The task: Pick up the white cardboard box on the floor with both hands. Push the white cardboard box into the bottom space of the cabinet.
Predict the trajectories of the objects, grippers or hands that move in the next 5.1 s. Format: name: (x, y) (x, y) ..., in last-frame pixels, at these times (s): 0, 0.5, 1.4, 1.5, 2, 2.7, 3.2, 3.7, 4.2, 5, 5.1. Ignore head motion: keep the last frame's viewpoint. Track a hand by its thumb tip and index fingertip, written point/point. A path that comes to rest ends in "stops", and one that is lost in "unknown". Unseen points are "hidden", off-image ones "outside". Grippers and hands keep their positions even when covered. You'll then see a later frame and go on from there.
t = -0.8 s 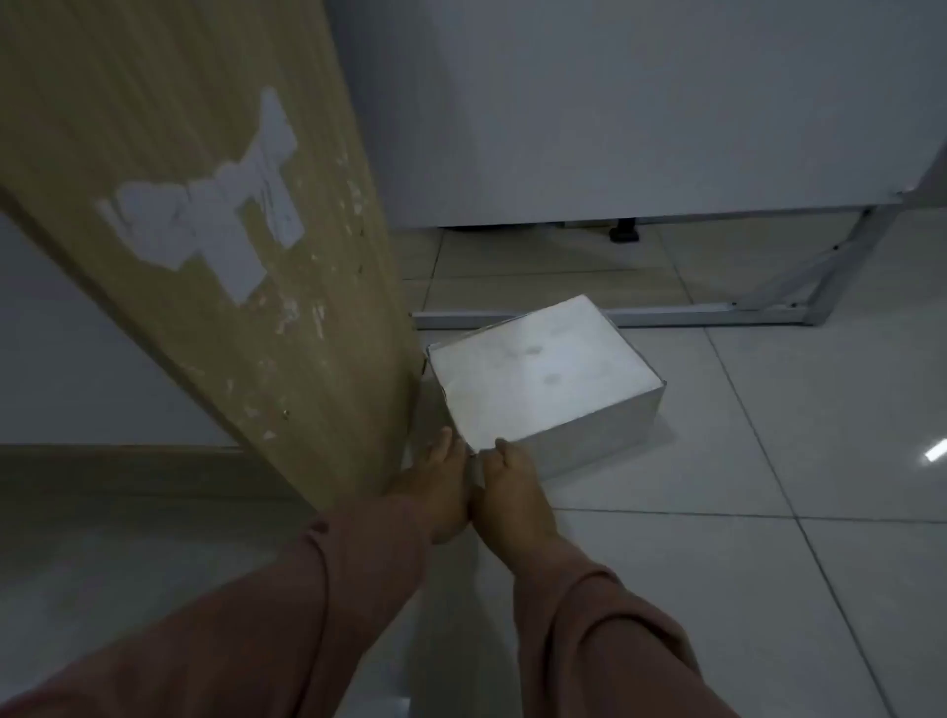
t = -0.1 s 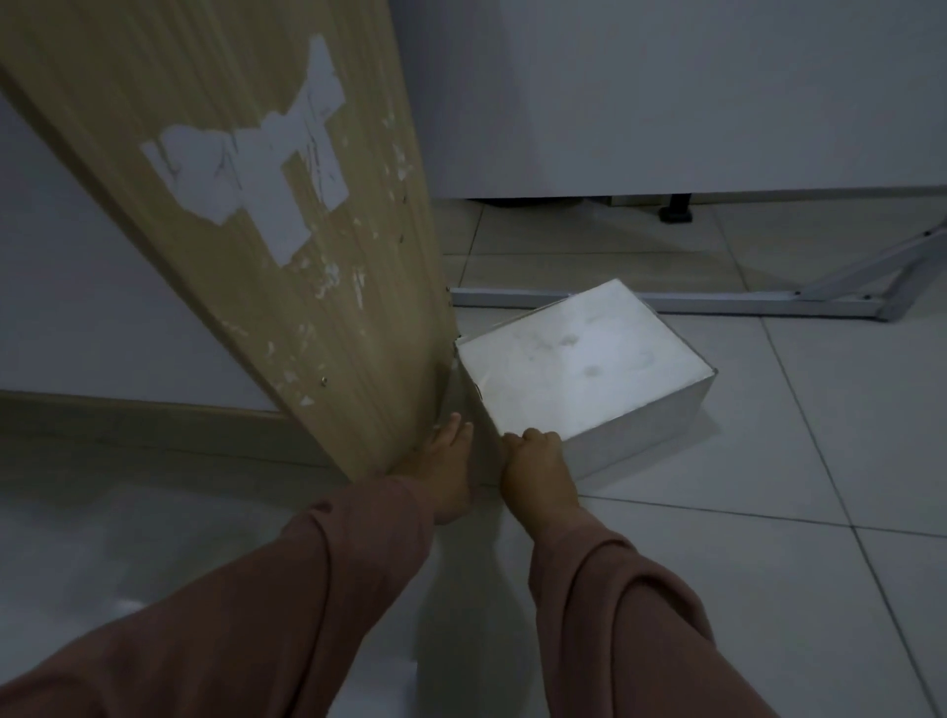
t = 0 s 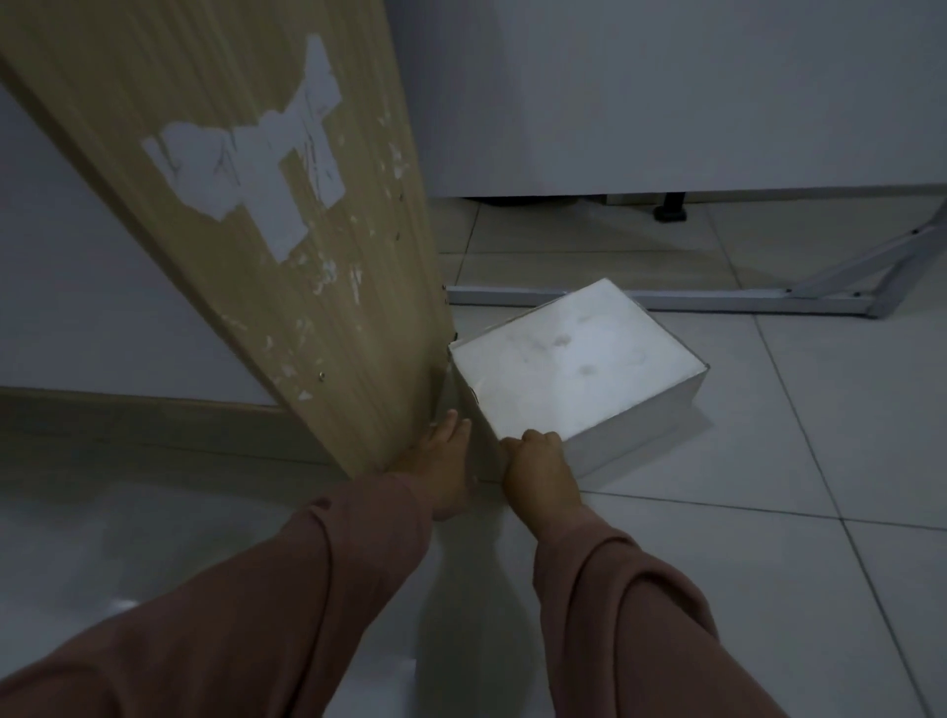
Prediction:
white cardboard box: (577, 370) (561, 385) (530, 406) (529, 409) (532, 407) (546, 401) (523, 427) (538, 487) (459, 539) (325, 693) (320, 708)
left hand: (469, 473)/(464, 411) (491, 455)/(483, 398) (466, 460)/(449, 423) (462, 460)/(425, 428) (465, 428)/(465, 447) (457, 421)/(496, 473) (457, 470)/(468, 480) (439, 563)/(467, 543) (292, 634)/(368, 593) outside outside
right hand: (523, 458)/(509, 448) (604, 500)/(579, 488) (626, 475)/(639, 446) (609, 471)/(622, 462) (624, 453)/(601, 471) (638, 467)/(625, 462) (632, 481)/(629, 469) (666, 478)/(663, 472) (613, 508)/(609, 508) (505, 670)/(513, 672) (499, 687)/(506, 672)

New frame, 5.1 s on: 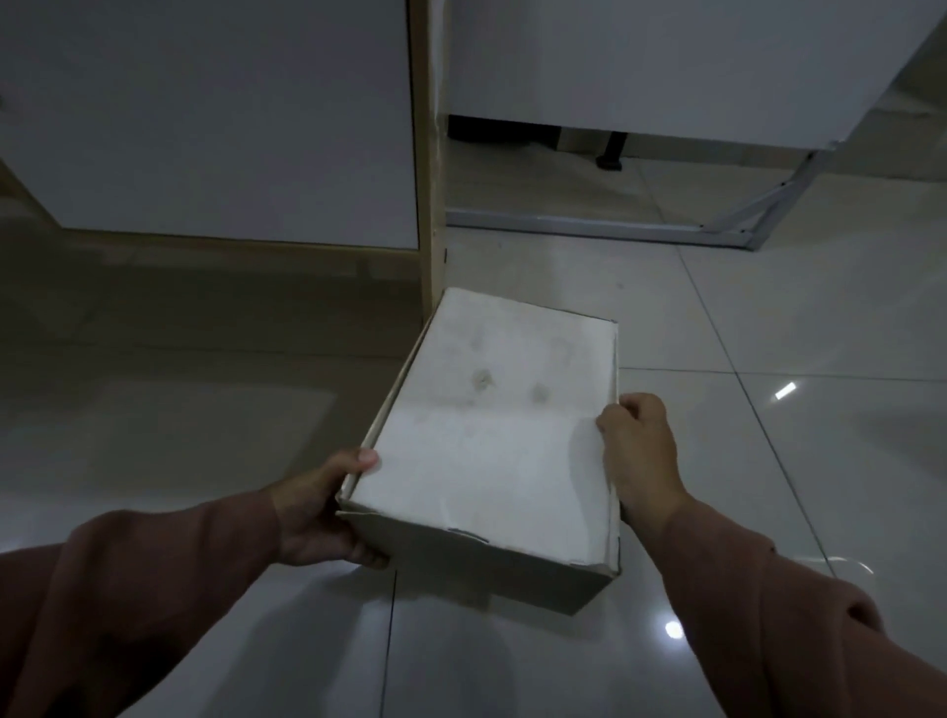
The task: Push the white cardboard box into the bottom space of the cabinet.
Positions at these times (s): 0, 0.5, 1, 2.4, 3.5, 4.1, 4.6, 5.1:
white cardboard box: (491, 438) (446, 503) (342, 492) (292, 438) (306, 395) (320, 372) (328, 345) (330, 330)
left hand: (381, 490)/(410, 493) (307, 577)/(353, 562) (189, 598)/(259, 552) (237, 505)/(202, 435) (237, 542)/(247, 452) (235, 554)/(257, 449) (275, 500)/(279, 415) (283, 460)/(282, 381)
right hand: (607, 411)/(607, 405) (577, 482)/(577, 456) (479, 453)/(473, 426) (321, 478)/(330, 441) (343, 507)/(302, 449) (342, 486)/(313, 425) (353, 464)/(342, 400) (364, 445)/(360, 385)

